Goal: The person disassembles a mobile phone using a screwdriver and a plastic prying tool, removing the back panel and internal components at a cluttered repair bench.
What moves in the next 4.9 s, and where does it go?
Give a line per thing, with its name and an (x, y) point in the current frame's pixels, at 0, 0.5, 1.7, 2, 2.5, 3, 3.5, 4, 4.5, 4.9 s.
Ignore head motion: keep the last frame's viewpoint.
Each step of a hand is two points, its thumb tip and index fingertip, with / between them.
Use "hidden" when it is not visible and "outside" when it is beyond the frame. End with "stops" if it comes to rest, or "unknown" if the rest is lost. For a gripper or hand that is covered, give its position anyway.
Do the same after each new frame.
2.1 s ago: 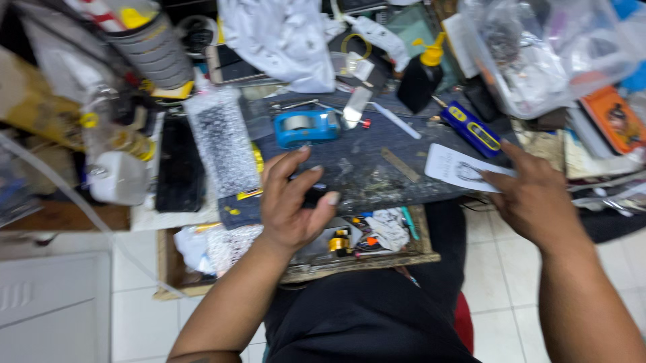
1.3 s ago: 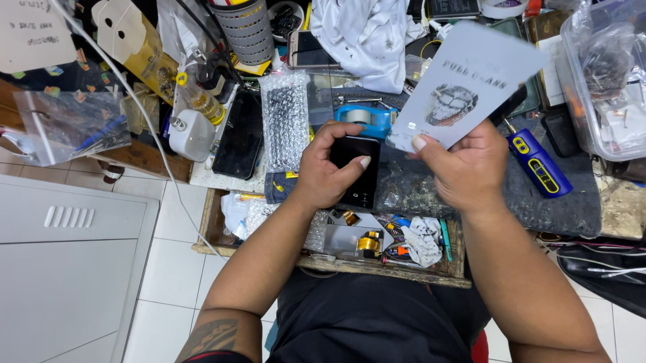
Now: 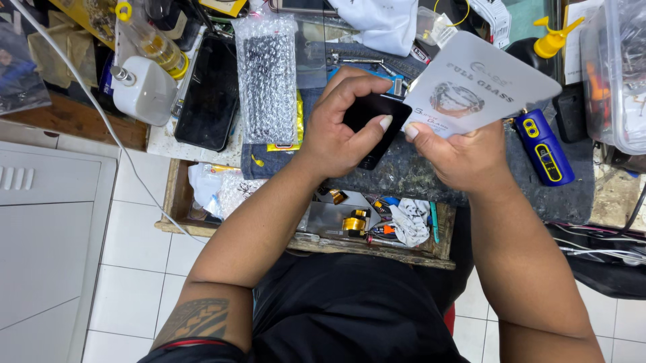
white printed plastic card: (474, 88) (491, 109) (547, 166) (574, 162) (555, 172) (451, 270) (427, 244) (428, 242) (430, 244) (435, 246)
dark blue smartphone: (376, 128) (382, 127) (388, 138) (396, 143) (386, 158) (366, 156) stops
left hand: (385, 119)/(384, 84) (387, 117)/(394, 84) (409, 150)/(397, 86) (409, 157)/(409, 79) (413, 182)/(423, 154) (394, 202)/(401, 186) (395, 197)/(399, 183) (397, 193)/(403, 181) (397, 187)/(404, 175) (400, 189)/(407, 176)
right hand: (411, 128)/(416, 114) (408, 133)/(412, 125) (449, 158)/(447, 150) (460, 157)/(451, 139) (461, 181)/(452, 161) (432, 226)/(437, 211) (417, 211)/(423, 189) (409, 207)/(419, 187) (417, 205)/(424, 192) (415, 207)/(423, 191)

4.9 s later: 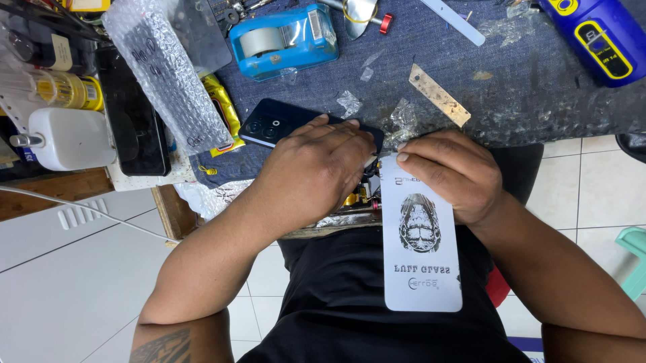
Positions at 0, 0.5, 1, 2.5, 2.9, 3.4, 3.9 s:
white printed plastic card: (420, 232) (412, 230) (396, 226) (420, 214) stops
black bottle with yellow nozzle: outside outside outside outside outside (402, 144) (404, 155)
left hand: (363, 163)/(369, 142) (363, 165)/(369, 143) (364, 162)/(366, 143) (357, 164)/(355, 153) (361, 158)/(357, 151) (369, 155)/(362, 149) (371, 155)/(364, 148)
right hand: (396, 176)/(400, 154) (387, 180)/(392, 157) (380, 174)/(385, 152) (534, 39)/outside (496, 44)/outside (451, 154)/(424, 124) (442, 165)/(417, 132)

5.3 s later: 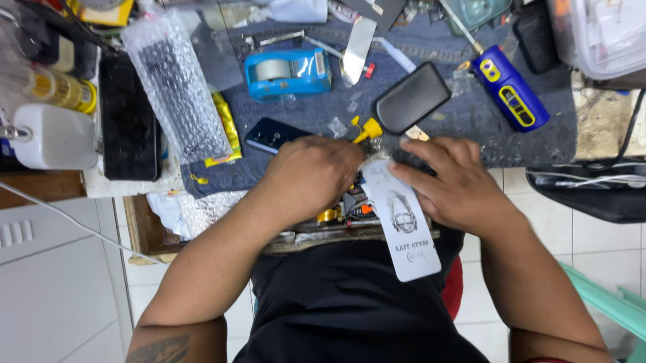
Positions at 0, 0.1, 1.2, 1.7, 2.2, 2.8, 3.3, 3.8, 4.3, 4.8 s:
white printed plastic card: (402, 219) (402, 219) (411, 217) (388, 222) (387, 230) (392, 209) (382, 205) (384, 199) (457, 198) (372, 218)
dark blue smartphone: (303, 146) (306, 148) (306, 145) (306, 148) (303, 147) (306, 142) (307, 142) (306, 143) (327, 144) (301, 149)
left hand: (355, 170)/(352, 164) (354, 172)/(352, 166) (357, 178)/(354, 170) (355, 176)/(354, 164) (351, 174)/(352, 162) (354, 171)/(354, 157) (353, 172)/(354, 159) (351, 179)/(355, 165) (301, 127)/(320, 134) (338, 172)/(303, 138)
right hand: (413, 192)/(394, 168) (433, 163)/(410, 139) (411, 206)/(410, 177) (375, 195)/(377, 169) (380, 193)/(382, 172) (374, 184)/(375, 159) (371, 173)/(372, 152) (377, 176)/(371, 152) (383, 161)/(381, 155) (352, 200)/(341, 149)

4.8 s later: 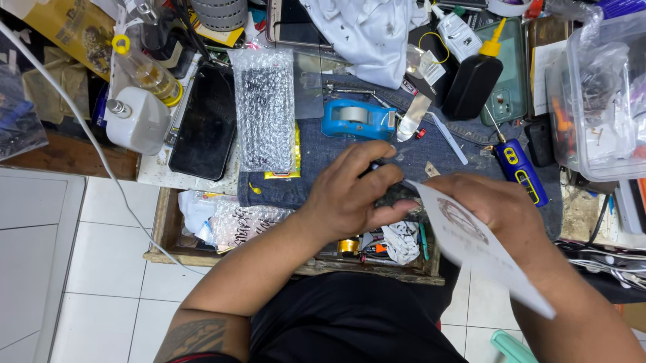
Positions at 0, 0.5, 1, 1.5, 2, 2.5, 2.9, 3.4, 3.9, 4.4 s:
white printed plastic card: (479, 242) (487, 197) (433, 232) (430, 215) (427, 290) (411, 283) (408, 270) (410, 265) (387, 258) (446, 286)
dark blue smartphone: (386, 182) (394, 173) (393, 170) (387, 167) (390, 186) (383, 177) (386, 170) (389, 167) (390, 167) (382, 184)
left hand: (410, 206)/(395, 172) (414, 197)/(402, 161) (414, 198)/(406, 161) (419, 195)/(406, 159) (407, 222)/(388, 192) (401, 214)/(381, 192) (391, 212)/(385, 184) (397, 212)/(390, 184) (393, 209)/(388, 184) (378, 229)/(378, 204)
right hand: (428, 231)/(427, 187) (436, 202)/(432, 190) (439, 233)/(434, 198) (423, 223)/(425, 193) (410, 240)/(417, 200) (402, 233)/(409, 200) (402, 223)/(408, 195) (401, 211)/(407, 190) (398, 219)/(406, 194) (417, 259)/(419, 218)

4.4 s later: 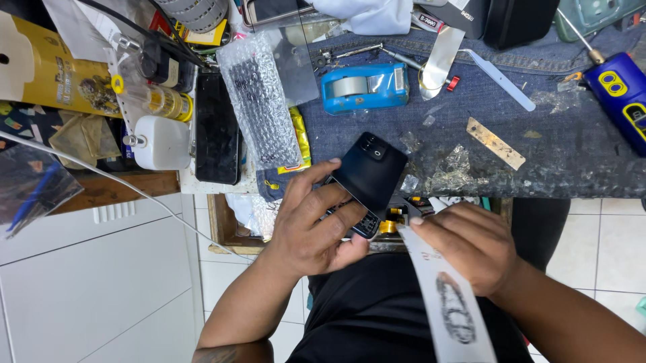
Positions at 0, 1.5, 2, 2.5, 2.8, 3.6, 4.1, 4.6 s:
white printed plastic card: (451, 300) (391, 281) (392, 278) (398, 278) (401, 268) (494, 187) (610, 185) (610, 190)
dark blue smartphone: (367, 178) (369, 173) (369, 172) (368, 173) (369, 171) (393, 186) (433, 180) (445, 187)
left hand: (368, 233)/(362, 205) (359, 222)/(361, 216) (358, 223)/(362, 217) (355, 223)/(359, 217) (352, 223)/(359, 217) (393, 252)/(398, 239) (434, 249)/(450, 237) (433, 227)/(482, 177)
right hand: (418, 265)/(418, 215) (398, 214)/(397, 196) (398, 212)/(399, 195) (399, 209)/(398, 197) (401, 212)/(401, 191) (470, 224)/(459, 207) (540, 208)/(529, 185) (548, 216)/(541, 197)

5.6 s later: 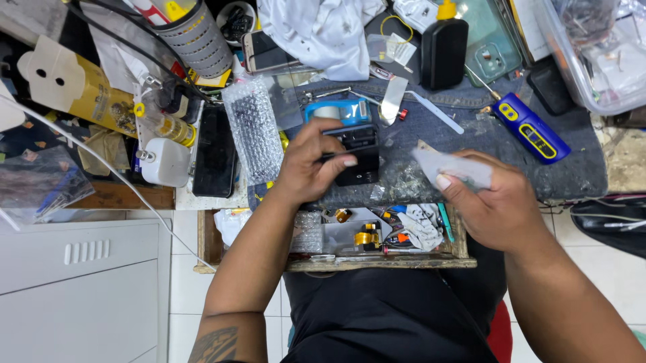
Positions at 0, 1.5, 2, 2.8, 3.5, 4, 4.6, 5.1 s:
white printed plastic card: (452, 167) (409, 191) (429, 175) (403, 178) (410, 180) (398, 180) (425, 190) (418, 199)
dark blue smartphone: (353, 153) (358, 171) (363, 159) (369, 157) (367, 159) (365, 158) (364, 185) (365, 177)
left hand: (353, 161)/(341, 152) (349, 186)/(351, 171) (361, 177)/(353, 159) (363, 180)/(357, 161) (357, 183)/(356, 160) (356, 187)/(357, 164) (353, 196)/(368, 184) (354, 195)/(369, 178)
right hand: (442, 179)/(438, 169) (422, 193)/(414, 178) (421, 168)/(426, 169) (409, 178)/(413, 173) (420, 185)/(420, 179) (413, 184)/(417, 176) (423, 190)/(424, 181) (422, 199)/(421, 188)

